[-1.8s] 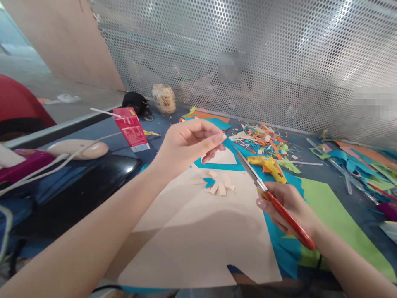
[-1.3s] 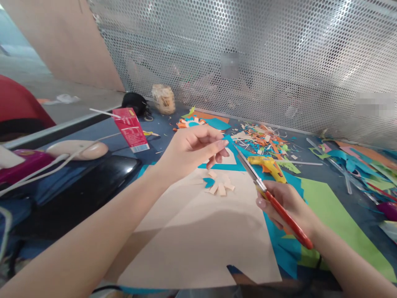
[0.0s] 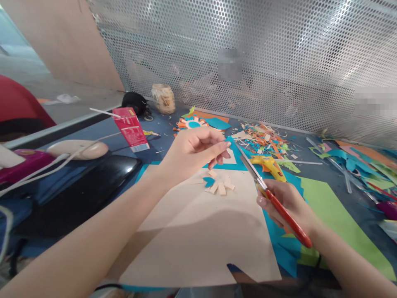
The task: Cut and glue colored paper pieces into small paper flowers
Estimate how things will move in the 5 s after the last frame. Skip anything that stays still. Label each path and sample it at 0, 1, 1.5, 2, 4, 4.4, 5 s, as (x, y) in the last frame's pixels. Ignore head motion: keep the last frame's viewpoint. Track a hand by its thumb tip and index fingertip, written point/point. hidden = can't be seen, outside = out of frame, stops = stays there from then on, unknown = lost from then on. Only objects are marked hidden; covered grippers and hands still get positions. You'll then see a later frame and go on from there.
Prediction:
red and yellow handled scissors: (262, 185) (261, 184) (260, 184) (260, 184) (294, 162) (287, 161) (264, 177)
small slit blue paper piece: (235, 150) (236, 152) (237, 154) (237, 157) (234, 195) (234, 195) (233, 198)
left hand: (233, 144)/(226, 150) (232, 148)/(227, 155) (231, 151)/(228, 159) (231, 153)/(227, 162) (265, 142)/(259, 146) (255, 148)/(250, 148) (235, 197)/(228, 195)
right hand: (251, 197)/(266, 205) (251, 196)/(269, 206) (250, 197)/(267, 206) (250, 198)/(266, 205) (280, 159)/(283, 168) (278, 157)/(277, 167) (251, 182)/(263, 181)

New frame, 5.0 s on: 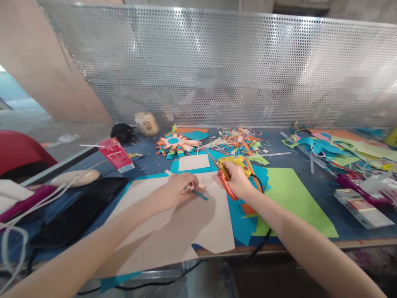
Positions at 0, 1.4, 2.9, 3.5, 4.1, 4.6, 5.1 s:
red and yellow handled scissors: (223, 172) (226, 175) (221, 184) stops
small slit blue paper piece: (200, 195) (202, 178) (164, 155) (167, 156) stops
left hand: (201, 193)/(197, 193) (198, 176)/(198, 174) (166, 155)/(157, 148) (167, 157)/(160, 150) stops
right hand: (213, 178)/(223, 176) (208, 191)/(212, 183) (210, 197)/(219, 193) (207, 200)/(220, 195) (207, 198)/(221, 194) (207, 197)/(223, 195) (207, 197)/(224, 196)

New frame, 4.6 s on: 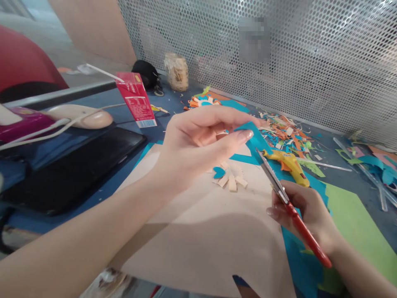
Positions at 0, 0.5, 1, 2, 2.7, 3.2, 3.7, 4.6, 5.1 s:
red and yellow handled scissors: (283, 196) (282, 196) (278, 191) (305, 182) (311, 186) (309, 188) (284, 192) (283, 195) (283, 196)
small slit blue paper piece: (255, 138) (254, 138) (251, 133) (266, 186) (271, 183) (266, 170) (266, 168) (262, 156) (262, 155)
left hand: (246, 137)/(262, 124) (247, 135)/(263, 122) (249, 133)/(250, 116) (268, 185)/(268, 173) (269, 185)/(265, 190) (261, 166)/(257, 168) (263, 162)/(252, 165) (251, 150)/(248, 154) (250, 147)/(249, 153)
right hand: (262, 208)/(281, 211) (262, 208)/(284, 213) (261, 204)/(282, 210) (272, 196)/(279, 192) (274, 195)/(283, 193) (274, 199)/(281, 195) (265, 207)/(277, 206) stops

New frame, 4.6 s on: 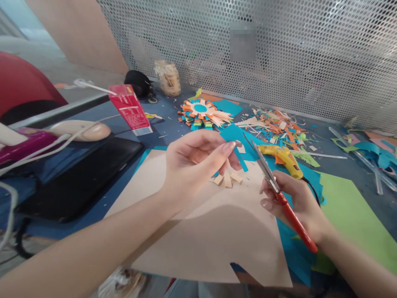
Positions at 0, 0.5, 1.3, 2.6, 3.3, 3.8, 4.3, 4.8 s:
right hand: (257, 200)/(267, 198) (257, 200)/(268, 199) (257, 199)/(269, 199) (256, 197)/(272, 200) (258, 198)/(273, 202) stops

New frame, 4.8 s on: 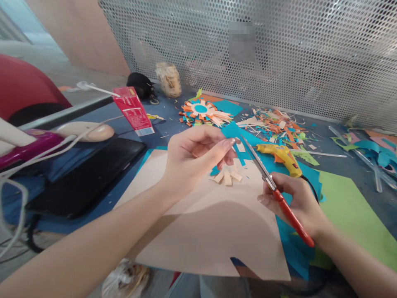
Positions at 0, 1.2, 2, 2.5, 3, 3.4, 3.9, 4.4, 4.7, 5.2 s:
small slit blue paper piece: (242, 150) (241, 156) (238, 153) (239, 151) (239, 152) (239, 151) (240, 152) (244, 154) (243, 155) (243, 159)
left hand: (236, 143)/(230, 148) (244, 148)/(233, 155) (244, 147)/(228, 155) (240, 143)/(227, 153) (238, 146)/(226, 153) (238, 146)/(228, 154) (237, 145)/(227, 154) (247, 150)/(237, 166) (245, 150)/(236, 169) (245, 152)/(236, 171)

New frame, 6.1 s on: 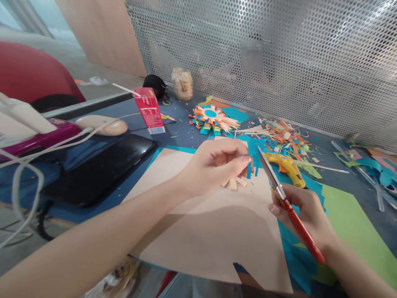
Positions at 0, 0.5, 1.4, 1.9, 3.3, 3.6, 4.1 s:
small slit blue paper piece: (253, 165) (253, 158) (250, 154) (251, 159) (255, 156) (254, 158) (255, 163)
left hand: (251, 159)/(241, 175) (248, 152)/(244, 165) (249, 147)/(245, 155) (251, 152)/(249, 161) (252, 151)/(251, 150) (254, 152)/(250, 154) (256, 156)/(250, 156)

